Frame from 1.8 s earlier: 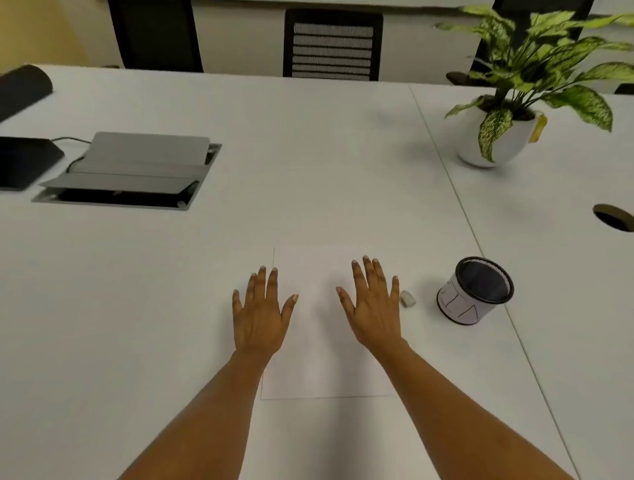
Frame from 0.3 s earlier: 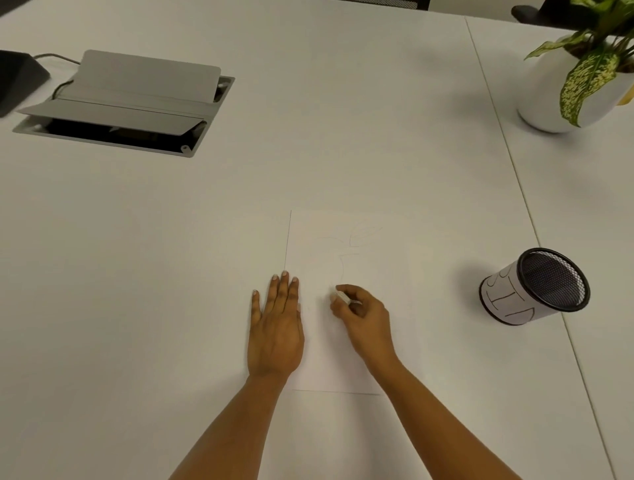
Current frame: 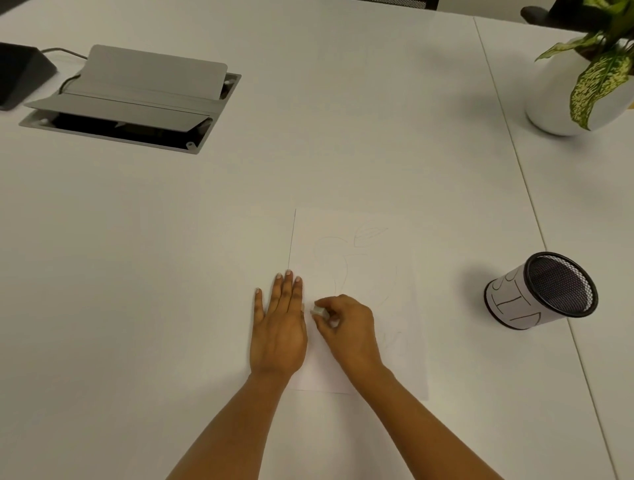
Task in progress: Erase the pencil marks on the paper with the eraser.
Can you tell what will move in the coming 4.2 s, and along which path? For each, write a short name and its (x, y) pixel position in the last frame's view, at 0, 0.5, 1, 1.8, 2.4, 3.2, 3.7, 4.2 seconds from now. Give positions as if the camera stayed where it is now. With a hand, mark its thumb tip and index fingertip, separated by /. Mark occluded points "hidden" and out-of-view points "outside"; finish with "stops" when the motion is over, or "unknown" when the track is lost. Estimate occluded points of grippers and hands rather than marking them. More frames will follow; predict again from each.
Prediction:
small white eraser: (321, 312) (326, 301) (333, 293) (347, 284) (320, 313) (349, 273) (341, 287) (327, 298)
right hand: (316, 308)/(315, 298) (325, 295)/(326, 289) (327, 291)/(328, 288) (345, 282)/(345, 282) (320, 307)/(323, 312) (346, 270)/(347, 270) (338, 282)/(341, 287) (324, 297)/(326, 299)

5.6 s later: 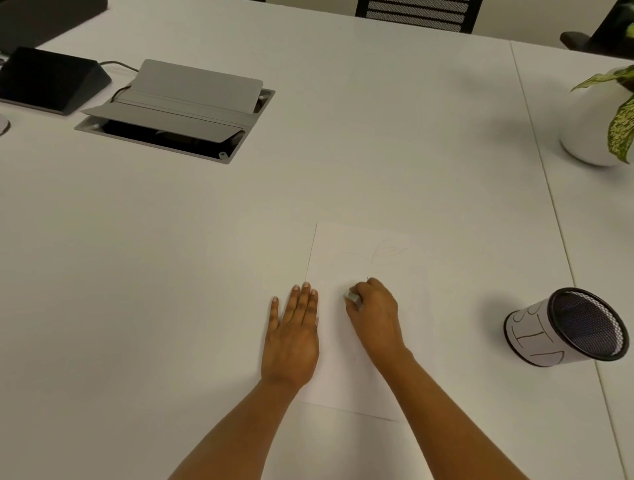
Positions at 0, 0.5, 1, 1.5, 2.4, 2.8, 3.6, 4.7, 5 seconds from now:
small white eraser: (353, 296) (369, 292) (357, 327) (347, 295) (350, 301) (351, 276) (384, 274) (377, 294) (391, 294)
white sheet of paper: (365, 319) (363, 347) (359, 360) (355, 355) (356, 351) (355, 350) (355, 350) (355, 350) (346, 351)
left hand: (312, 314)/(307, 298) (316, 311)/(318, 294) (329, 309)/(322, 286) (328, 303)/(322, 288) (328, 304)/(321, 287) (329, 305)/(320, 288) (330, 302)/(321, 286) (330, 301)/(322, 287) (327, 293)/(324, 285)
right hand: (352, 294)/(352, 299) (371, 290)/(370, 295) (355, 325)/(352, 326) (349, 297)/(349, 303) (349, 297)/(347, 292) (351, 272)/(347, 270) (387, 271)/(384, 273) (380, 289)/(379, 291) (388, 289)/(387, 291)

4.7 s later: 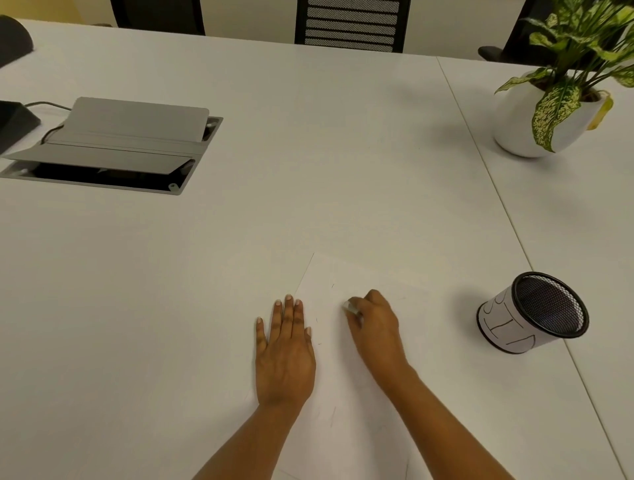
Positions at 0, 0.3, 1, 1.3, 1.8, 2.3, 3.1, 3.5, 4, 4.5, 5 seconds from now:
small white eraser: (351, 308) (364, 306) (358, 333) (355, 308) (355, 301) (355, 314) (369, 315) (377, 317) (354, 318) (347, 318) (354, 303)
white sheet of paper: (338, 372) (327, 374) (306, 372) (304, 371) (304, 371) (304, 371) (310, 375) (312, 361) stops
left hand: (303, 324)/(293, 310) (298, 316)/(296, 307) (328, 321)/(318, 305) (326, 317)/(317, 293) (325, 315)/(314, 302) (325, 314)/(314, 300) (345, 322)/(323, 300) (376, 339)/(338, 277) (375, 336)/(337, 286) (362, 328)/(336, 292) (377, 334)/(338, 290)
right hand: (353, 302)/(352, 304) (360, 300)/(360, 303) (358, 329)/(353, 324) (358, 301)/(358, 315) (358, 298)/(361, 310) (356, 308)/(361, 318) (366, 315)/(365, 316) (373, 316)/(377, 310) (352, 311)/(354, 304) (345, 312)/(347, 308) (356, 297)/(359, 293)

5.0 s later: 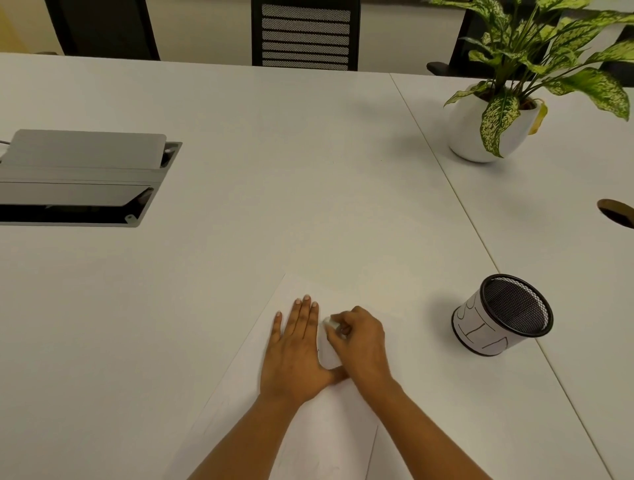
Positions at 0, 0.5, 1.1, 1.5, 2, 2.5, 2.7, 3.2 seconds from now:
small white eraser: (331, 324) (338, 329) (377, 320) (367, 319) (367, 308) (350, 312) (335, 339) (352, 301)
white sheet of paper: (292, 391) (292, 391) (292, 391) (292, 391) (292, 391) (292, 391) (292, 391) (340, 384)
left hand: (356, 354)/(313, 311) (355, 353)/(313, 313) (363, 366)/(313, 297) (362, 365)/(314, 300) (361, 367)/(312, 296) (359, 363)/(313, 294) (348, 351)/(312, 307) (339, 337)/(311, 294)
right hand: (332, 317)/(335, 312) (336, 326)/(337, 323) (375, 316)/(377, 319) (362, 318)/(366, 318) (361, 307)/(365, 306) (344, 310)/(347, 312) (327, 337)/(332, 337) (348, 298)/(349, 294)

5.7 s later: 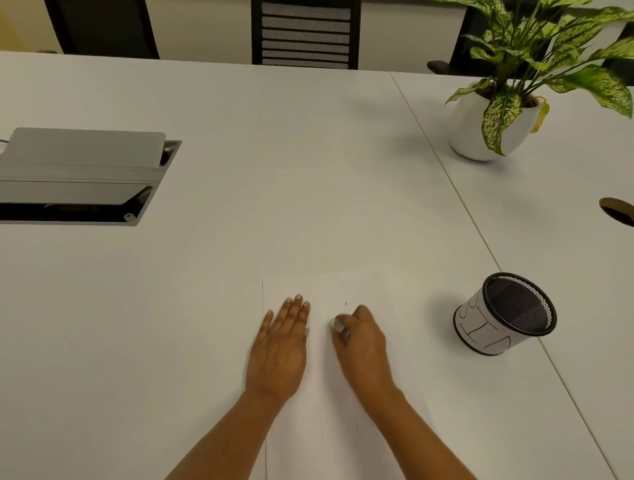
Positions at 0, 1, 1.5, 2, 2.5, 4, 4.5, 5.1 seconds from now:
small white eraser: (339, 326) (349, 355) (370, 339) (363, 307) (369, 318) (404, 346) (379, 314) (371, 313)
left hand: (299, 319)/(300, 310) (301, 320)/(302, 312) (335, 326)/(324, 304) (342, 327)/(325, 314) (344, 330)/(327, 313) (346, 336)/(329, 300) (345, 335)/(325, 295) (345, 334)/(324, 295)
right hand: (340, 320)/(341, 319) (347, 348)/(347, 350) (367, 336)/(366, 327) (366, 303)/(356, 300) (376, 317)/(369, 310) (406, 344)/(399, 336) (381, 312)/(379, 322) (372, 315)/(376, 327)

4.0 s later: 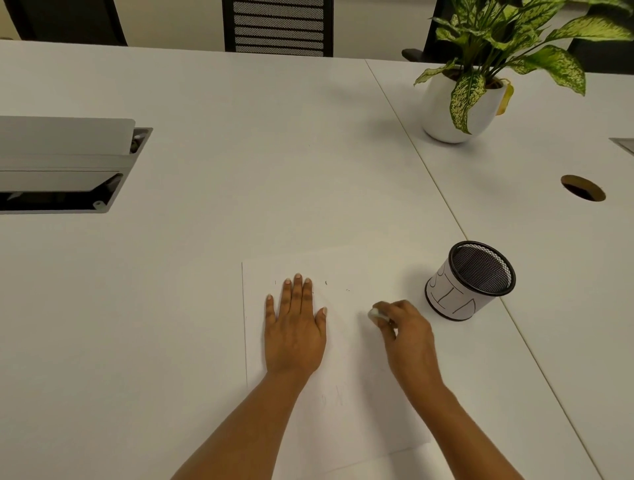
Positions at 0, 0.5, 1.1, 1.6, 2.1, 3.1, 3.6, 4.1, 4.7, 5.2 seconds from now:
small white eraser: (377, 315) (353, 286) (345, 286) (340, 327) (346, 272) (355, 294) (360, 311) (351, 332) (362, 297) (336, 332)
white sheet of paper: (329, 351) (329, 351) (329, 351) (329, 351) (329, 351) (329, 351) (329, 351) (329, 351) (329, 339) (328, 338)
left hand: (321, 308)/(305, 277) (319, 307)/(301, 271) (319, 305)/(299, 271) (321, 302)/(311, 273) (328, 306)/(316, 282) (331, 303)/(317, 277) (333, 305)/(316, 270) (330, 305)/(314, 271) (289, 301)/(283, 276) (284, 300)/(279, 272)
right hand: (378, 312)/(372, 306) (355, 285)/(353, 294) (346, 288)/(350, 298) (342, 324)/(335, 314) (351, 271)/(351, 275) (356, 294)/(357, 300) (360, 309)/(357, 303) (354, 325)/(349, 315) (366, 295)/(362, 302) (330, 330)/(326, 327)

